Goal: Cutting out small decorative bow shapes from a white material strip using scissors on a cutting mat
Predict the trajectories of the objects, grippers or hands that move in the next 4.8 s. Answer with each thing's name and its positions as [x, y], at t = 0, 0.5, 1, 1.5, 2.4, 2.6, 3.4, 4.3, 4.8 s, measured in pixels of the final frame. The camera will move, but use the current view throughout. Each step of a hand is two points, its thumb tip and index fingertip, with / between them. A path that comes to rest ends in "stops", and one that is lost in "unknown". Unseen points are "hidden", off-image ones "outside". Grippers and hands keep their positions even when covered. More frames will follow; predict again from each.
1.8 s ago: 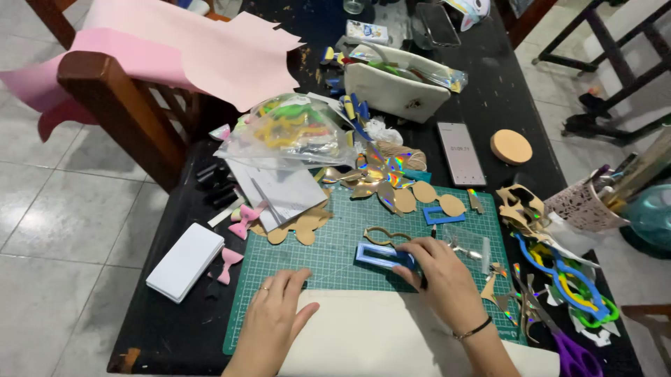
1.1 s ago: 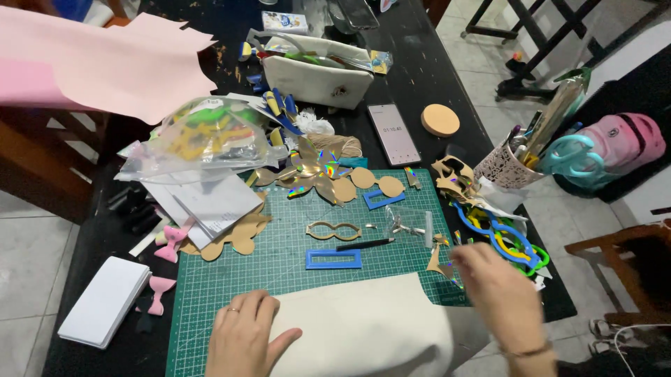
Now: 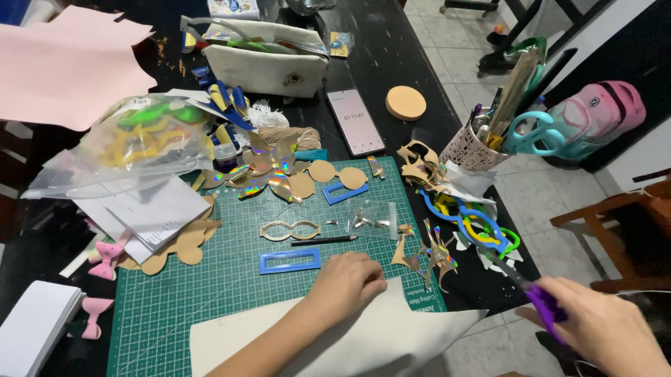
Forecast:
purple-handled scissors: [530, 290] [466, 295] [451, 289] [440, 288] [420, 293] [411, 292] [400, 297] [377, 303] [360, 305]
large white material sheet: [341, 337] [344, 337] [341, 336] [336, 339] [340, 337] [336, 339] [329, 342] [316, 343] [304, 346]
narrow white material strip: hidden hidden hidden hidden hidden hidden [379, 291] [361, 286] [351, 289]
left hand: [383, 283]/[374, 286] [393, 283]/[391, 285] [392, 281]/[390, 285] [391, 280]/[390, 284] [391, 279]/[390, 280] [392, 279]/[392, 280] [393, 280]/[392, 279] [330, 294]/[327, 292] [329, 297]/[328, 296]
right hand: [522, 317]/[536, 296] [482, 338]/[472, 291] [472, 329]/[465, 291] [463, 328]/[461, 291] [447, 333]/[444, 297] [439, 330]/[433, 296] [423, 332]/[414, 281] [409, 337]/[415, 289] [395, 339]/[402, 288]

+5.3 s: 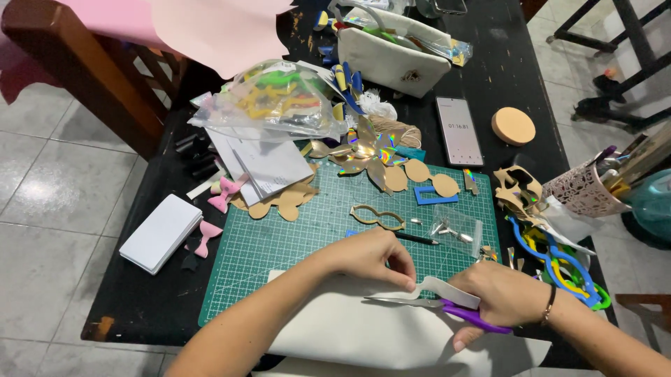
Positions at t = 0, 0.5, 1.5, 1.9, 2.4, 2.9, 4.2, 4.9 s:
purple-handled scissors: [442, 306] [429, 309] [418, 310] [416, 308] [404, 304] [398, 300] [376, 298] [368, 297]
large white material sheet: [372, 327] [366, 329] [358, 330] [354, 326] [350, 325] [349, 325] [339, 330] [339, 327]
narrow white material strip: [428, 286] [425, 286] [428, 280] [403, 281] [387, 277] [385, 281] [341, 279] [332, 281]
left hand: [412, 289]/[410, 287] [413, 287]/[411, 287] [417, 280]/[413, 279] [361, 279]/[354, 280] [361, 281]/[357, 279] [364, 281]/[362, 278] [292, 283]/[256, 301] [293, 291]/[264, 304]
right hand: [455, 351]/[475, 307] [437, 354]/[462, 312] [420, 351]/[444, 321] [429, 350]/[447, 316] [413, 345]/[431, 313] [407, 344]/[426, 305] [387, 343]/[404, 303] [376, 340]/[395, 302]

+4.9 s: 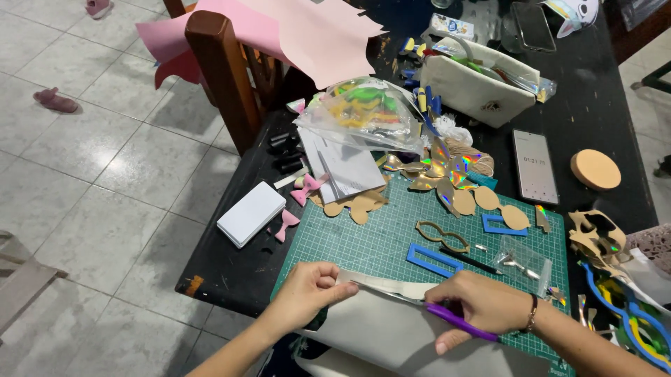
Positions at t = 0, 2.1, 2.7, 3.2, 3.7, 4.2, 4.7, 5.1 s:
purple-handled scissors: [430, 308] [407, 352] [403, 349] outside outside [486, 321] [451, 337] [502, 301]
large white material sheet: [393, 333] [455, 358] [463, 373] outside outside outside hidden hidden
narrow white material strip: [393, 287] [438, 290] [442, 290] [418, 289] [418, 289] [432, 306] [420, 327] [454, 282]
left hand: [358, 288]/[329, 294] [383, 300]/[386, 301] [385, 317]/[385, 321] unknown
right hand: [437, 351]/[456, 319] outside/[416, 371] [393, 374]/outside unknown

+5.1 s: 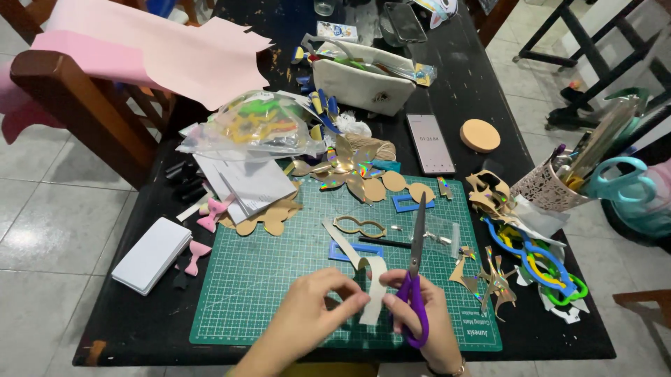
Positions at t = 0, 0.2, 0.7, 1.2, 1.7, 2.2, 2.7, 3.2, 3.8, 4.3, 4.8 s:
purple-handled scissors: [413, 272] [398, 274] [413, 286] [397, 312] [383, 336] stops
narrow white material strip: [371, 267] [362, 264] [357, 259] [358, 255] [364, 258] [365, 258] [365, 260] [358, 276] stops
left hand: [365, 293]/[358, 297] [363, 300]/[363, 312] [364, 297]/[367, 300] [365, 291]/[360, 298] [373, 301]/[367, 309] [374, 302]/[368, 313] [374, 304]/[368, 315] [378, 311]/[372, 320] [375, 310]/[376, 309] [377, 311]/[376, 309] [374, 308]/[374, 300]
right hand: [383, 296]/[380, 284] [372, 295]/[369, 281] [372, 301]/[392, 305] unknown

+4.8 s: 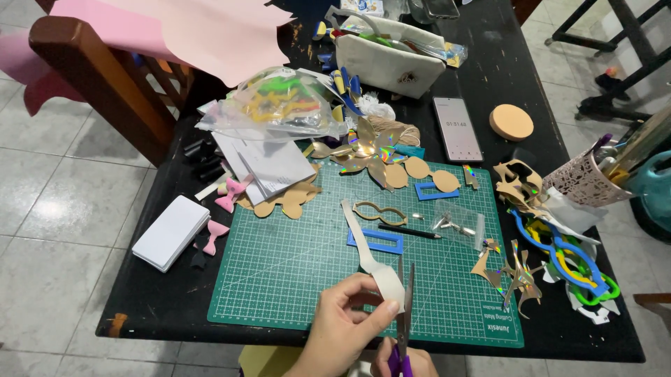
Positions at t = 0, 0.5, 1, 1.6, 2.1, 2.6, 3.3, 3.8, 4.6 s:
narrow white material strip: [377, 268] [377, 259] [377, 259] [384, 258] [385, 260] [391, 261] [398, 270] [406, 273] [408, 278]
left hand: [394, 302]/[395, 293] [396, 302]/[387, 268] [398, 305]/[392, 271] [397, 312]/[382, 257] [395, 313]/[377, 258] [394, 307]/[385, 256] [395, 312]/[393, 256] [398, 321]/[399, 258] [394, 327]/[403, 265]
right hand: [370, 365]/outside [374, 363]/[387, 374] [369, 373]/outside [371, 375]/outside [376, 374]/outside [375, 372]/outside [381, 374]/outside outside [395, 376]/outside

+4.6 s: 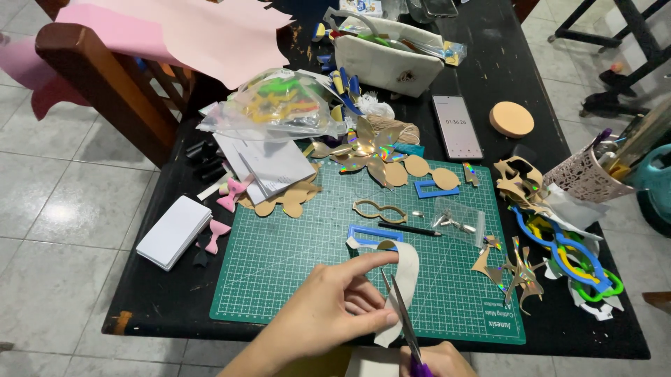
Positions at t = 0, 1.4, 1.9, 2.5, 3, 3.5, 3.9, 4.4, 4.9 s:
narrow white material strip: [406, 272] [392, 275] [392, 272] [389, 276] [388, 277] [388, 277] [390, 275] [391, 280] [397, 278]
left hand: [393, 321]/[402, 260] [394, 318]/[390, 259] [396, 304]/[386, 249] [399, 307]/[390, 257] [403, 304]/[386, 262] [401, 307]/[385, 258] [399, 301]/[381, 248] [401, 313]/[391, 270] [399, 309]/[386, 247]
right hand: [396, 372]/outside [384, 366]/outside [382, 366]/outside [376, 369]/outside [388, 367]/[392, 376] [395, 342]/outside [378, 363]/outside [376, 372]/outside outside

